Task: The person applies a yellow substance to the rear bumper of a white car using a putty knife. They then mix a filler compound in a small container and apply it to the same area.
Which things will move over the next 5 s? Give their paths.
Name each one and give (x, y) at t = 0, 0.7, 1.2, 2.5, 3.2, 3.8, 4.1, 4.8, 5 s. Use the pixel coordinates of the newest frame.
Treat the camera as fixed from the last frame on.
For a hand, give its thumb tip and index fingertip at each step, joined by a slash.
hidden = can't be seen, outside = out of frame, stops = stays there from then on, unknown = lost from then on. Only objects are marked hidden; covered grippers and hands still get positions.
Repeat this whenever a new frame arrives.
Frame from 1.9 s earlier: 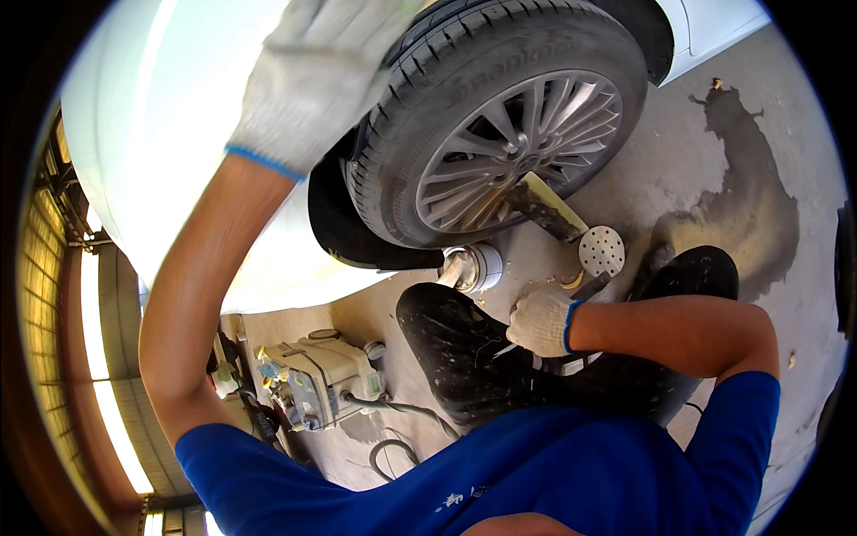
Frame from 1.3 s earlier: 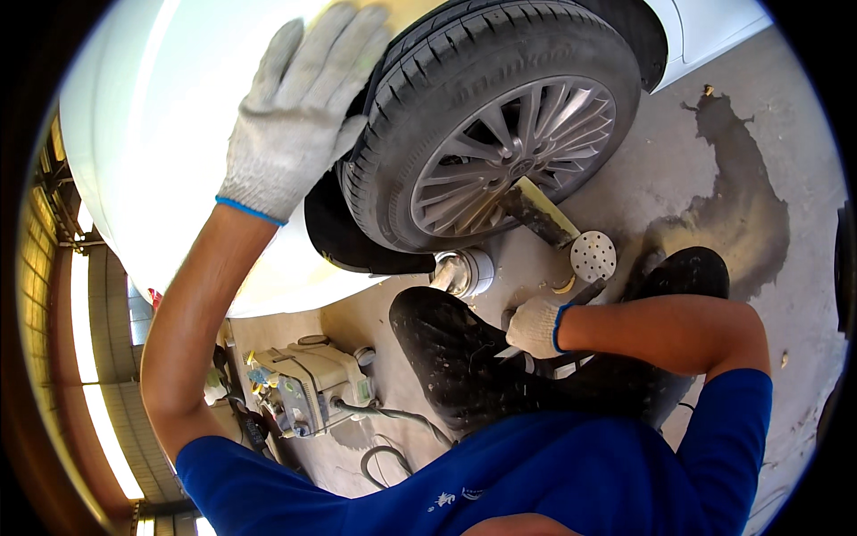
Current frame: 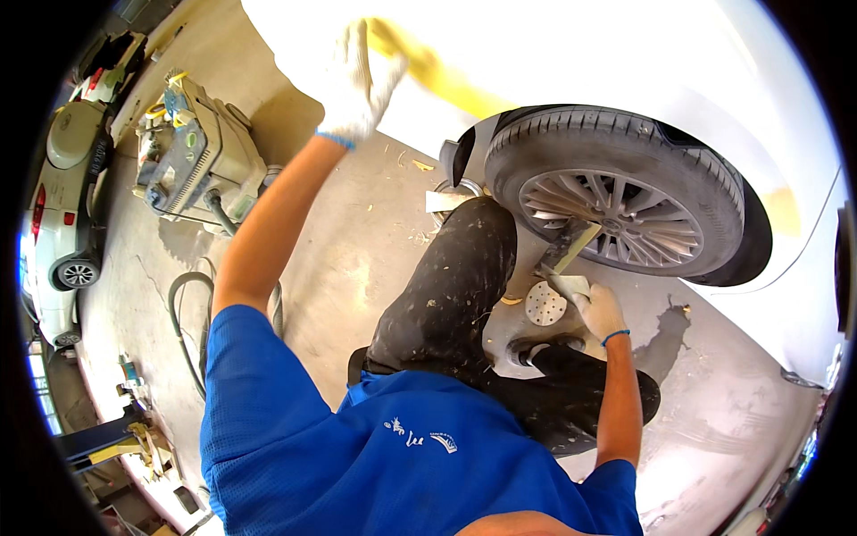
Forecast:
triangular putty knife with handle: (562, 284) (556, 298) (559, 301) hidden hidden (557, 293) stops
left hand: (406, 63)/(355, 19) (502, 19)/outside (544, 98)/(464, 47) (541, 207)/(516, 141) (527, 72)/(504, 1) (579, 80)/(576, 2) (503, 133)/(501, 75) unknown
right hand: (576, 296)/(586, 297) (571, 305)/(576, 301) (570, 304)/(575, 300) (571, 309)/(569, 302) (564, 301)/(565, 297) stops

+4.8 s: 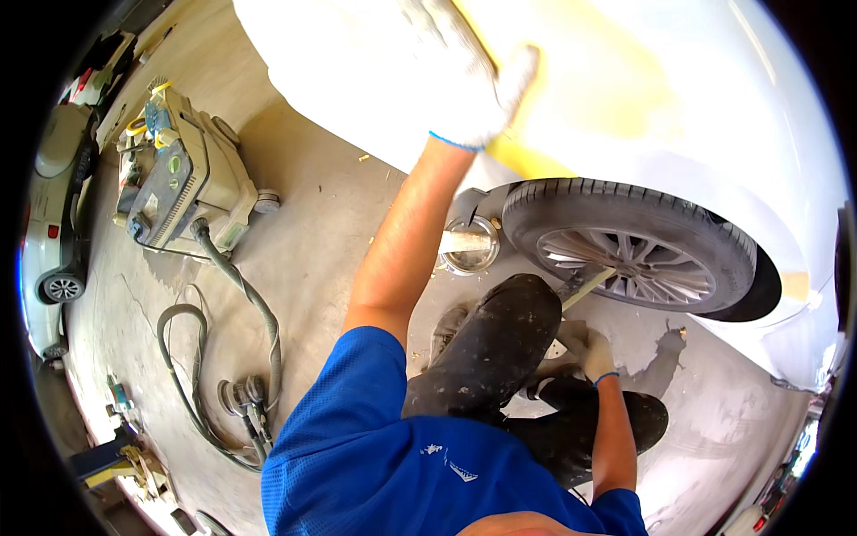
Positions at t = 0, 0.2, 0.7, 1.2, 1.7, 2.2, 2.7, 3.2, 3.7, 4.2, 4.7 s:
triangular putty knife with handle: (569, 338) (571, 339) (572, 340) hidden hidden hidden hidden hidden (559, 323) (570, 329) (574, 330)
right hand: (571, 339)/(573, 333) (570, 340)/(572, 335) (569, 340)/(570, 334) (575, 335)/(575, 326) (568, 338)/(567, 331) (572, 333)/(571, 327) (568, 333)/(568, 326) (571, 333)/(571, 324) (569, 330)/(570, 321) (583, 340)/(583, 329) (587, 346)/(588, 335)

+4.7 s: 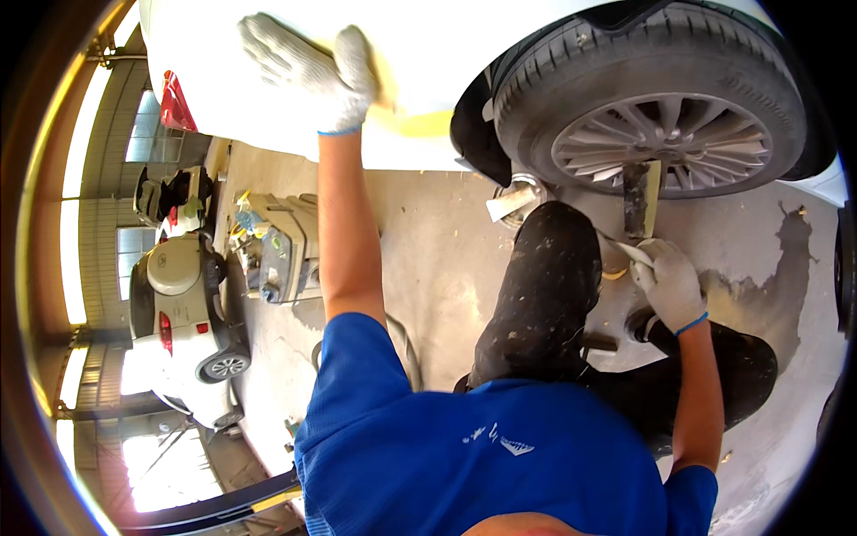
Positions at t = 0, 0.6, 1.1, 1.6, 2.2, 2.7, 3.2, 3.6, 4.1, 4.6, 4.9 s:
triangular putty knife with handle: (621, 249) (635, 234) (599, 250) (547, 276) (571, 269) (593, 316) (580, 298) (578, 296) (596, 266) (553, 241) (570, 265)
rectangular yellowish filler spreader: (637, 255) (651, 239) (640, 283) (624, 298) (591, 321) (626, 317) (633, 308) (648, 319) (646, 291) (641, 259) (648, 283)
left hand: (381, 44)/(268, 30) (489, 179)/(431, 138) (616, 352)/(617, 342) (548, 322)/(551, 336) (574, 331)/(578, 303) (567, 358)/(572, 349) (552, 341)/(562, 326) (544, 341)/(552, 331) (564, 325)/(574, 312) (556, 310)/(561, 288) (563, 340)/(576, 321)
right hand: (642, 263)/(642, 251) (655, 250)/(654, 235) (637, 298)/(628, 273) (621, 344)/(618, 326) (589, 342)/(619, 303) (624, 318)/(627, 301) (650, 307)/(654, 294) (651, 305)/(649, 292) (588, 307)/(592, 289) (635, 267)/(638, 243) (658, 301)/(656, 262)

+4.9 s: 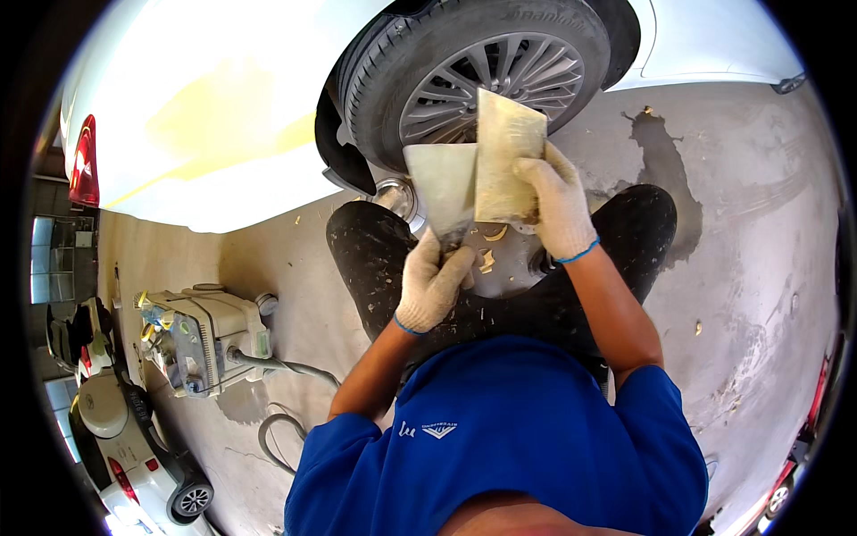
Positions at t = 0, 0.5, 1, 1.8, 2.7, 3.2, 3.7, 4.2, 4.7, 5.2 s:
triangular putty knife with handle: (443, 188) (452, 196) (459, 199) (460, 193) (455, 200) (439, 191) (433, 206) (461, 244) (462, 236) (456, 211)
rectangular yellowish filler spreader: (508, 158) (513, 144) (509, 148) hidden (546, 145) (429, 244) (543, 143) (466, 203) (468, 193) (529, 137)
left hand: (470, 252)/(472, 233) (474, 255)/(478, 237) (476, 254)/(481, 242) (472, 252)/(476, 241) (465, 255)/(459, 242) (446, 240)/(449, 239) (448, 254)/(450, 248) (470, 272)/(473, 267) (467, 269)/(470, 264) (457, 262)/(459, 258)
right hand: (522, 164)/(506, 143) (520, 158)/(505, 142) (522, 161)/(504, 143) (501, 192)/(493, 182) (558, 165)/(558, 161) (484, 228)/(486, 221) (544, 165)/(533, 141) (493, 197)/(483, 190) (481, 192)/(479, 190) (529, 144)/(523, 131)

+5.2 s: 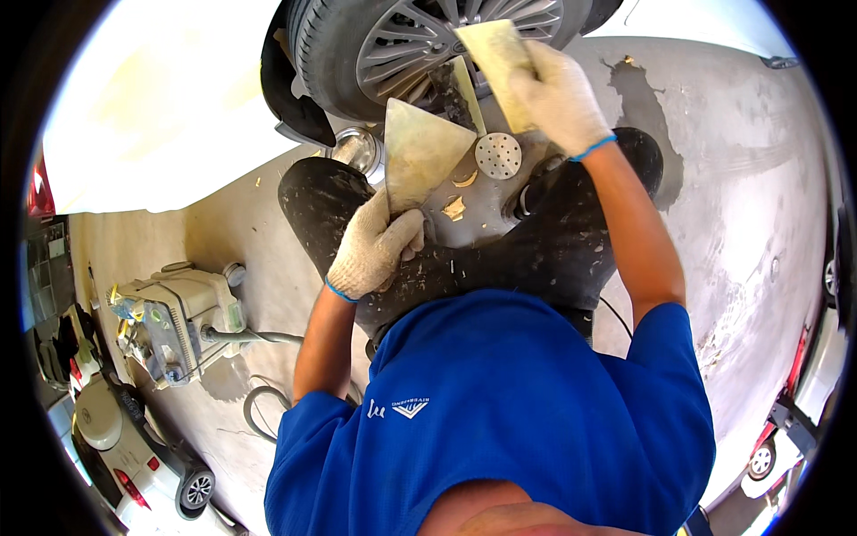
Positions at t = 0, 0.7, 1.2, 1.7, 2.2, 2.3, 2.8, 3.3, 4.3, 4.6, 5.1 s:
triangular putty knife with handle: (418, 155) (405, 149) (408, 151) (432, 167) (400, 159) (480, 209) (396, 143) (418, 161) (393, 185) (408, 184) (416, 178)
rectangular yellowish filler spreader: (502, 74) (474, 133) (471, 116) (468, 95) (483, 163) (513, 122) (508, 202) (487, 120) (464, 114) (461, 120) hidden
left hand: (420, 213)/(423, 208) (414, 197)/(410, 172) (428, 199)/(429, 204) (424, 191)/(424, 208) (393, 191)/(423, 222) (461, 223)/(448, 262) (398, 168)/(417, 186) (426, 200)/(429, 198) (437, 224)/(434, 221) (445, 222)/(449, 231) (439, 225)/(445, 223)
right hand: (502, 80)/(495, 67) (482, 128)/(480, 122) (447, 178)/(443, 172) (493, 125)/(481, 99) (512, 145)/(494, 108) (528, 136)/(498, 98) (503, 175)/(499, 166) (501, 122)/(498, 108) (482, 149)/(471, 132) (485, 155)/(481, 150) (470, 173)/(465, 162)

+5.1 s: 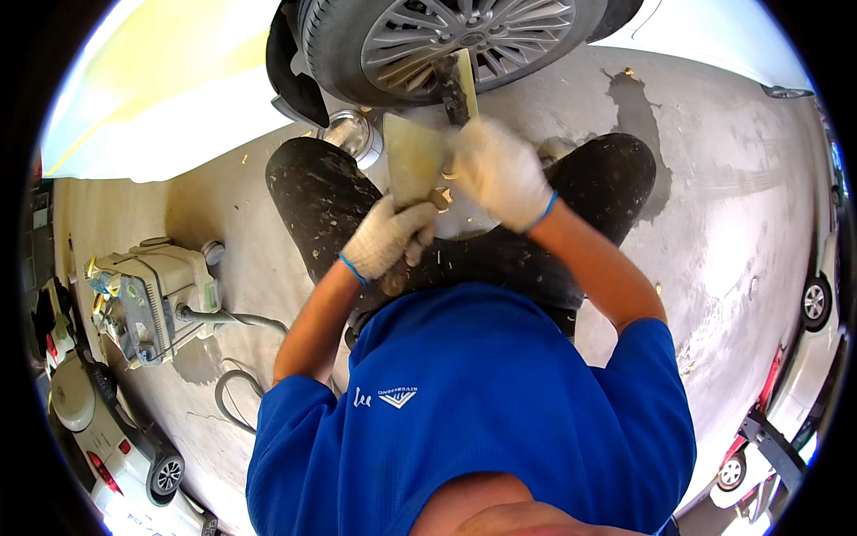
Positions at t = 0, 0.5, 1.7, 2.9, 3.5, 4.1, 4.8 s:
triangular putty knife with handle: (414, 163) (443, 148) (439, 173) (441, 187) (452, 194) (412, 137) (404, 121)
rectangular yellowish filler spreader: hidden hidden (522, 152) (445, 122) (475, 148) (474, 133) (435, 177)
left hand: (433, 213)/(438, 212) (438, 202)/(435, 185) (409, 203)/(411, 180) (442, 216)/(442, 205) (433, 209)/(435, 206) (429, 192)/(415, 159) (405, 181)/(400, 195)
right hand: (469, 163)/(465, 152) (492, 139)/(490, 130) (533, 148)/(519, 129) (471, 147)/(459, 138) (492, 166)/(480, 163) (485, 157)/(485, 133) (454, 200)/(437, 169)

